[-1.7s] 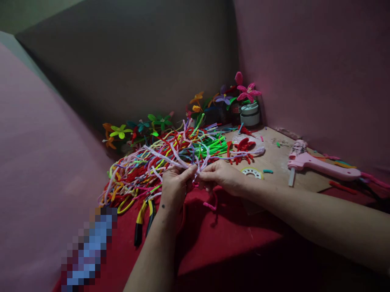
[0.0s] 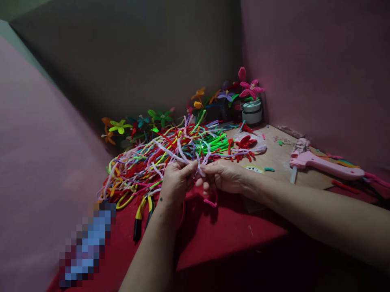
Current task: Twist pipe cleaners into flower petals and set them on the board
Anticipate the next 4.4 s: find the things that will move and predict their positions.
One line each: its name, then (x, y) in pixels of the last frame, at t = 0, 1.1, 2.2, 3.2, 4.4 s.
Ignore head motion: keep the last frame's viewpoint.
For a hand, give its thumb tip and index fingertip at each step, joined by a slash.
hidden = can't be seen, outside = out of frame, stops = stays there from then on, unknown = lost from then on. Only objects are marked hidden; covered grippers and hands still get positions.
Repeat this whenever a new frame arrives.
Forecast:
lavender pipe cleaner bunch: (197, 164) (197, 163) (195, 167) (193, 172) (193, 171)
left hand: (200, 162)/(195, 172) (199, 162)/(198, 170) (199, 168)/(202, 171) (200, 178)/(197, 187) (198, 177)/(196, 179)
right hand: (199, 172)/(199, 177) (199, 170)/(202, 177) (204, 172)/(202, 174) (203, 181)/(203, 187) (201, 177)/(205, 183)

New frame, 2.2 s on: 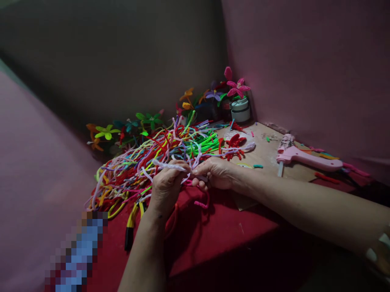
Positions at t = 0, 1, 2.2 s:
left hand: (187, 171)/(192, 174) (189, 182)/(186, 191) (186, 181)/(184, 183)
right hand: (194, 174)/(192, 177) (192, 184)/(192, 190) (189, 180)/(193, 186)

